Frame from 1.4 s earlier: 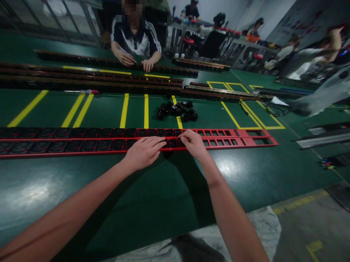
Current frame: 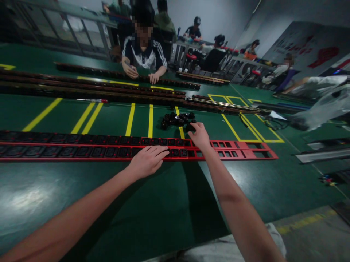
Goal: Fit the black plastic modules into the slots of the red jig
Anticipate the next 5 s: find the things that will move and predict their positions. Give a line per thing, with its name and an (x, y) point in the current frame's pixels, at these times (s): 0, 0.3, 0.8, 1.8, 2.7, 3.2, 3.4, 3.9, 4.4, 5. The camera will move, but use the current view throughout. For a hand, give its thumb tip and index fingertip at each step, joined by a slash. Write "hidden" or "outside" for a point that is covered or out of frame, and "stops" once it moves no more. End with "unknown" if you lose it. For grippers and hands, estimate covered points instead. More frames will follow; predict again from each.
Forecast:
black plastic module: (189, 128) (191, 131) (193, 140) (190, 142) stops
right hand: (190, 132)/(189, 127) (191, 134)/(190, 128) (189, 143)/(191, 138) (189, 145)/(185, 137) (187, 145)/(184, 138) (190, 143)/(187, 140) (190, 143)/(187, 140) (189, 143)/(186, 140) (186, 142)/(187, 141) (164, 129)/(162, 125)

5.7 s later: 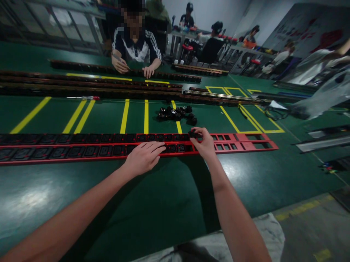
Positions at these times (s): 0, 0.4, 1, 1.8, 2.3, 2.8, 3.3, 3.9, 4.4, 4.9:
black plastic module: (195, 134) (195, 134) (195, 136) (194, 137) (193, 138) (193, 138) (193, 138) (193, 137) (128, 141) (128, 141)
right hand: (192, 138)/(194, 133) (195, 139)/(192, 128) (195, 139)/(190, 133) (195, 141)/(190, 133) (195, 142)/(188, 135) (196, 138)/(189, 137) (199, 138)/(193, 134) (195, 137)/(191, 134) (195, 128)/(195, 124) (179, 108)/(181, 105)

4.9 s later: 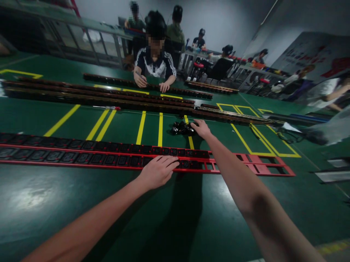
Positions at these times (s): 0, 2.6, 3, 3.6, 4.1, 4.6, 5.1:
long red slotted jig: (151, 156) (110, 158) (119, 163) (111, 159) stops
black plastic module: hidden (187, 144) (187, 144) (184, 144) (169, 149) (147, 161) (142, 166)
left hand: (172, 170)/(179, 163) (40, 159)/(61, 141) (148, 164)/(148, 148) (141, 159)/(147, 149) (138, 158)/(145, 148) stops
right hand: (192, 123)/(194, 120) (184, 165)/(182, 165) (193, 154)/(190, 153) (183, 145)/(182, 140) (168, 153)/(166, 143) (147, 166)/(148, 160) (143, 173)/(144, 169)

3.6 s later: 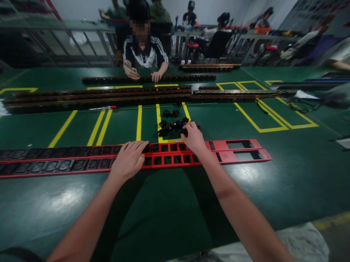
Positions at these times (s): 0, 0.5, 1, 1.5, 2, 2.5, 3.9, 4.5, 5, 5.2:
black plastic module: (184, 132) (167, 139) (147, 154) (144, 160) (145, 161) (148, 161) hidden hidden hidden hidden
black plastic module: hidden (184, 122) (184, 122) (184, 122) (184, 122) (184, 122) (171, 143) (166, 147) (164, 146) (162, 148)
left hand: (142, 153)/(147, 142) (140, 152)/(145, 142) (137, 153)/(146, 143) (138, 151)/(145, 143) (143, 151)/(146, 145) (147, 153)/(146, 145) (152, 157)/(158, 148) (152, 156)/(157, 147) (158, 149)/(160, 144) (156, 149)/(159, 141)
right hand: (183, 133)/(182, 128) (166, 143)/(163, 134) (149, 158)/(148, 153) (146, 165)/(147, 162) (145, 166)/(146, 161) (180, 135)/(179, 132) (167, 148)/(166, 143) (166, 150)/(164, 146) stops

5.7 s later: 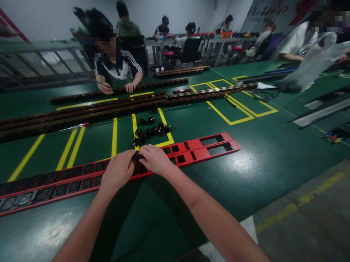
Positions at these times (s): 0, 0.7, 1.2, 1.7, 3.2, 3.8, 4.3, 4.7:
right hand: (140, 159)/(139, 156) (141, 157)/(137, 156) (140, 158)/(139, 157) (140, 156)/(139, 155) (148, 148)/(140, 142) (141, 157)/(137, 152) (143, 151)/(138, 145) (144, 151)/(137, 145)

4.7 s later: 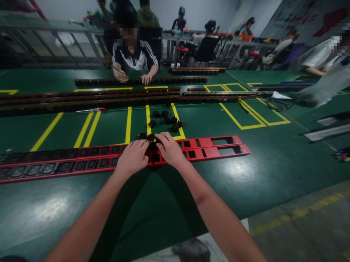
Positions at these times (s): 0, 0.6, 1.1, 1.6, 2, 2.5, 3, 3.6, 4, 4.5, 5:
black plastic module: (155, 143) (153, 144) (153, 145) (153, 146) (153, 147) (152, 148) (147, 152) (146, 155) (143, 157) stops
left hand: (145, 154)/(151, 143) (144, 154)/(150, 144) (144, 154)/(151, 144) (144, 154)/(150, 143) (144, 154)/(151, 143) (145, 154)/(152, 143) (143, 151)/(151, 143) (142, 150)/(150, 143) (141, 146)/(147, 142) stops
right hand: (159, 143)/(153, 135) (156, 145)/(149, 139) (156, 146)/(150, 142) (155, 145)/(151, 142) (154, 147)/(151, 144) (153, 150)/(152, 145) (149, 157)/(146, 153) (146, 161)/(145, 156) (146, 160)/(141, 156) (142, 162)/(141, 157) (145, 162)/(143, 159)

